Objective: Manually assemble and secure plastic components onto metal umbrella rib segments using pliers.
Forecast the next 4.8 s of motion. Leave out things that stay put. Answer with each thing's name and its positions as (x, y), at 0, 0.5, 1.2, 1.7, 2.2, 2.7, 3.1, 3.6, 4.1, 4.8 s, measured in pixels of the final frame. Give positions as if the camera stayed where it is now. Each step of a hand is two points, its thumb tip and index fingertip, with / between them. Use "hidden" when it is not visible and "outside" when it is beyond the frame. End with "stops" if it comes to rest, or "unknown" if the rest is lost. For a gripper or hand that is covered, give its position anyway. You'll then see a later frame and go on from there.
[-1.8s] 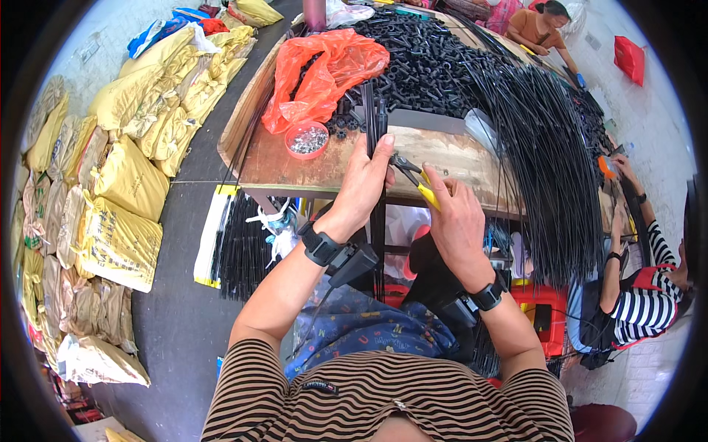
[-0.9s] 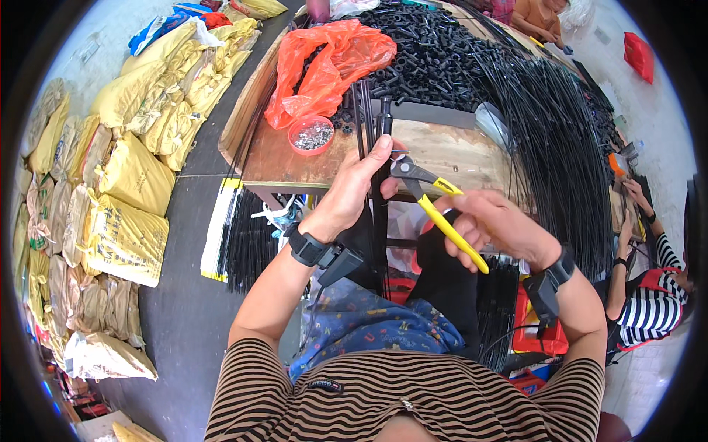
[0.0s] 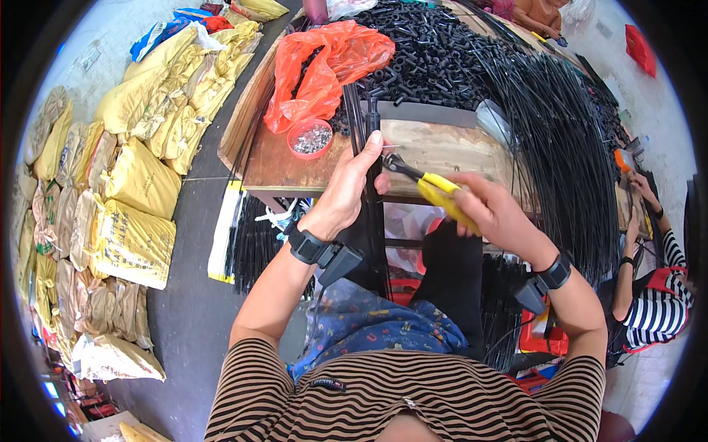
yellow-handled pliers: (431, 188) (436, 180) (447, 197) (444, 202) (446, 190) (447, 197) (454, 197) (436, 224) (436, 216) (451, 203)
bundle of black umbrella ribs with plastic runner: (368, 183) (371, 183) (381, 187) (378, 188) (379, 189) (380, 189) (386, 189) (393, 191) (388, 190) (387, 191)
left hand: (376, 134)/(391, 150) (379, 135)/(394, 150) (396, 143)/(408, 161) (389, 142)/(407, 164) (395, 145)/(410, 164) (394, 146)/(414, 156) (403, 149)/(424, 156) (413, 151)/(427, 164) (410, 153)/(410, 176) (413, 157)/(419, 167)
right hand: (454, 205)/(455, 165) (460, 205)/(455, 165) (460, 195)/(443, 214) (453, 206)/(448, 228) (452, 203)/(470, 214) (464, 196)/(439, 199) (472, 200)/(448, 196) (435, 239)/(417, 228) (445, 225)/(427, 207) (462, 221)/(451, 192)

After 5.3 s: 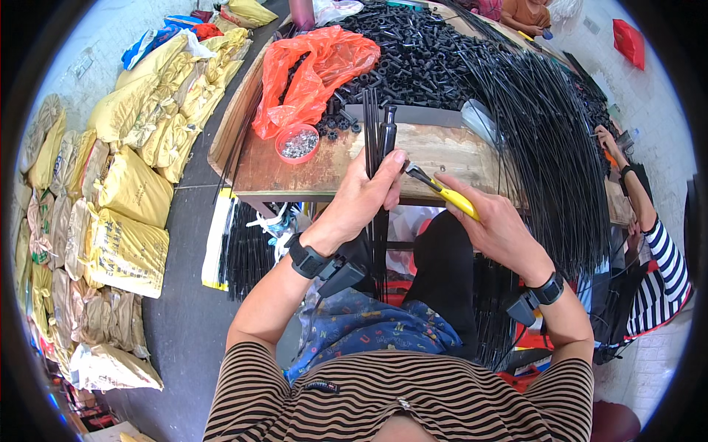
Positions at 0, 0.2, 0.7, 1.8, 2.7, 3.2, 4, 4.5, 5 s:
yellow-handled pliers: (448, 196) (446, 192) (435, 202) (433, 174) (422, 197) (422, 193) (427, 174) (385, 267) (387, 275)
bundle of black umbrella ribs with plastic runner: (377, 191) (378, 190) (370, 188) (365, 180) (365, 184) (365, 183) (368, 177) (393, 174) (360, 188)
left hand: (399, 153)/(406, 165) (400, 153)/(407, 166) (381, 145)/(396, 160) (363, 119)/(383, 149) (369, 126)/(394, 154) (370, 125)/(394, 154) (377, 123)/(396, 151) (402, 125)/(418, 157) (371, 125)/(393, 146)
right hand: (455, 209)/(443, 176) (456, 202)/(445, 171) (441, 245)/(443, 203) (457, 208)/(458, 161) (434, 234)/(425, 207) (452, 203)/(436, 214) (449, 198)/(454, 158) (409, 223)/(402, 209) (395, 285)/(379, 254)

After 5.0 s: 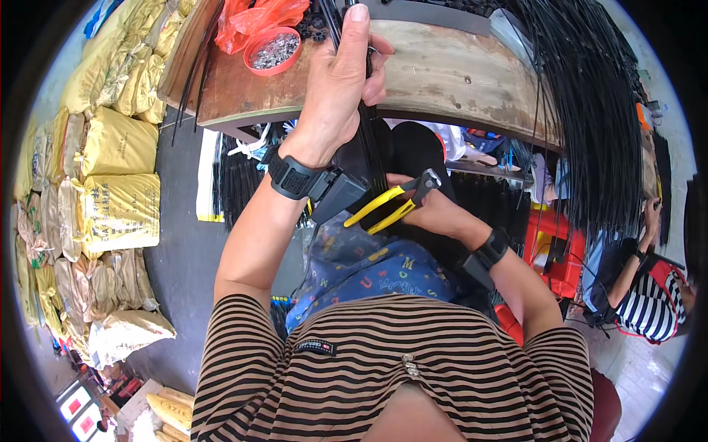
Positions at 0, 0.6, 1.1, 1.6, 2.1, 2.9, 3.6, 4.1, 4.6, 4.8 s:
yellow-handled pliers: (394, 202) (446, 219) (439, 202) (453, 113) (449, 99) (458, 124) (466, 133) (457, 132) (394, 30) (311, 24)
bundle of black umbrella ribs with plastic runner: (360, 99) (355, 89) (348, 98) (374, 96) (375, 97) (379, 103) (383, 102) (377, 103) (358, 128) (338, 134)
left hand: (373, 16)/(406, 46) (355, 18)/(387, 59) (347, 26)/(381, 62) (384, 26)/(401, 58) (389, 25)/(403, 54) (387, 29)/(415, 65) (401, 37)/(427, 73) (394, 32)/(422, 71) (361, 49)/(387, 95) (352, 70)/(376, 115)
right hand: (404, 214)/(385, 177) (439, 184)/(423, 210) (427, 215)/(410, 211) (451, 129)/(449, 88) (463, 119)/(453, 63) (453, 133)/(443, 142) (468, 124)/(450, 164) (456, 127)/(434, 161) (384, 61)/(391, 54) (315, 47)/(325, 35)

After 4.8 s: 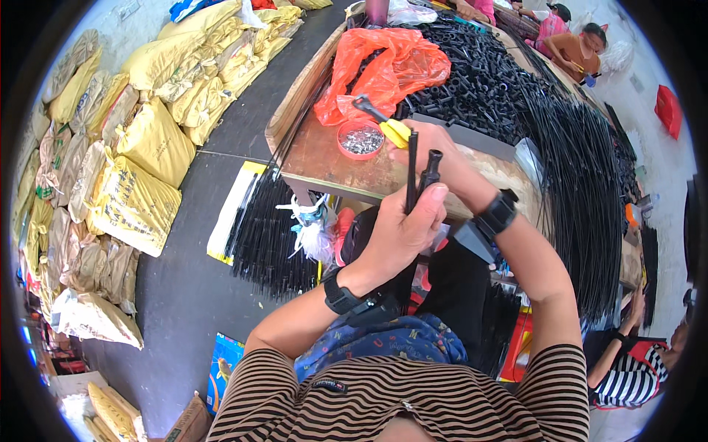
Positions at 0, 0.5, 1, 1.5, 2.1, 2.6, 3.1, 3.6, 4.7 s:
yellow-handled pliers: (393, 129) (366, 130) (369, 122) (439, 137) (450, 170) (461, 155) (455, 150) (470, 148) (471, 173)
bundle of black umbrella ribs with plastic runner: (409, 227) (380, 215) (377, 210) (386, 198) (438, 205) (448, 195) (437, 198) (431, 194) (452, 195)
left hand: (432, 185)/(436, 219) (394, 176)/(401, 203) (388, 172)/(394, 199) (385, 147)/(402, 164) (440, 155)/(446, 169) (450, 139)/(455, 158) (441, 138)/(451, 154) (444, 144)/(444, 157) unknown
right hand: (392, 150)/(399, 141) (373, 146)/(374, 133) (364, 141)/(374, 127) (414, 148)/(414, 148) (450, 177)/(456, 161) (461, 165)/(471, 147) (454, 163)/(460, 145) (453, 150)/(456, 147) (457, 178)/(457, 182)

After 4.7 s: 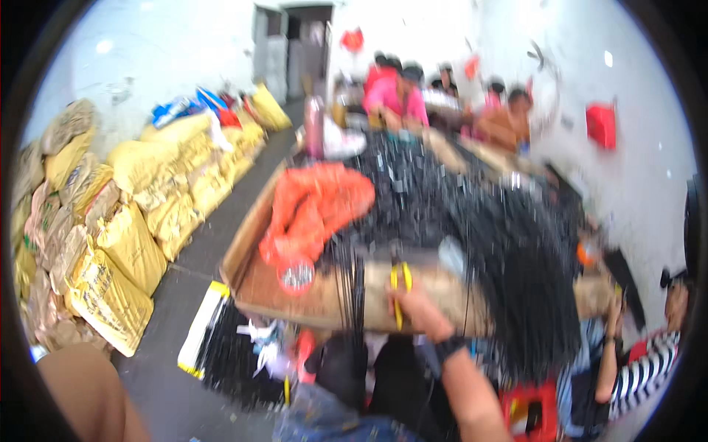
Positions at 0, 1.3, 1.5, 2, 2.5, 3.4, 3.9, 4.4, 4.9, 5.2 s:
yellow-handled pliers: (399, 282) (400, 274) (399, 276) (408, 278) (419, 281) (411, 288) (416, 281) (413, 284) stops
left hand: (119, 227)/(165, 160) (231, 386)/(259, 330) (201, 409)/(223, 355) (379, 303)/(381, 295) (408, 333)/(407, 318) outside/(510, 409) (408, 344)/(413, 316) (389, 301)/(389, 295) (392, 297)/(393, 297) (379, 295)/(380, 296)
right hand: (387, 289)/(388, 291) (385, 280)/(386, 278) (385, 281)/(384, 279) (394, 279)/(390, 275) (401, 286)/(400, 280) (392, 287)/(393, 285) (395, 285)/(394, 281) (395, 288)/(395, 282) (401, 294)/(396, 285) (397, 294)/(394, 282)

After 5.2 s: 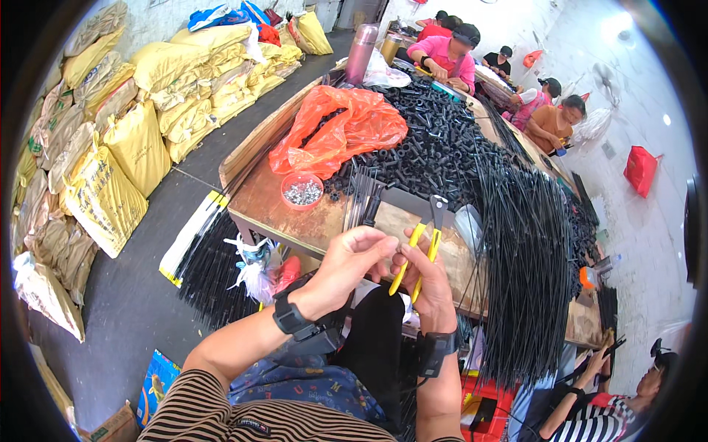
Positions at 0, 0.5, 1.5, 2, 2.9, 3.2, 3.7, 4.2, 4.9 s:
yellow-handled pliers: (424, 242) (417, 237) (414, 237) (413, 238) (417, 239) (409, 268) (399, 285) (399, 289) (408, 285)
bundle of black umbrella ribs with plastic runner: (355, 225) (345, 254) (354, 258) (354, 260) (353, 261) (345, 253) (346, 253) (344, 257) (345, 260)
left hand: (388, 241)/(388, 243) (372, 206)/(379, 218) (382, 215)/(387, 232) (382, 215)/(386, 233) (386, 221)/(406, 239) (369, 206)/(386, 239) (372, 212)/(381, 245) (374, 216)/(383, 247) (380, 218)/(379, 252)
right hand: (407, 247)/(405, 232) (392, 238)/(400, 227) (388, 233)/(394, 225) (387, 237)/(394, 227) (391, 248)/(397, 228) (407, 266)/(397, 269) (395, 282)/(386, 288) (399, 285)/(386, 288) (404, 281)/(395, 286)

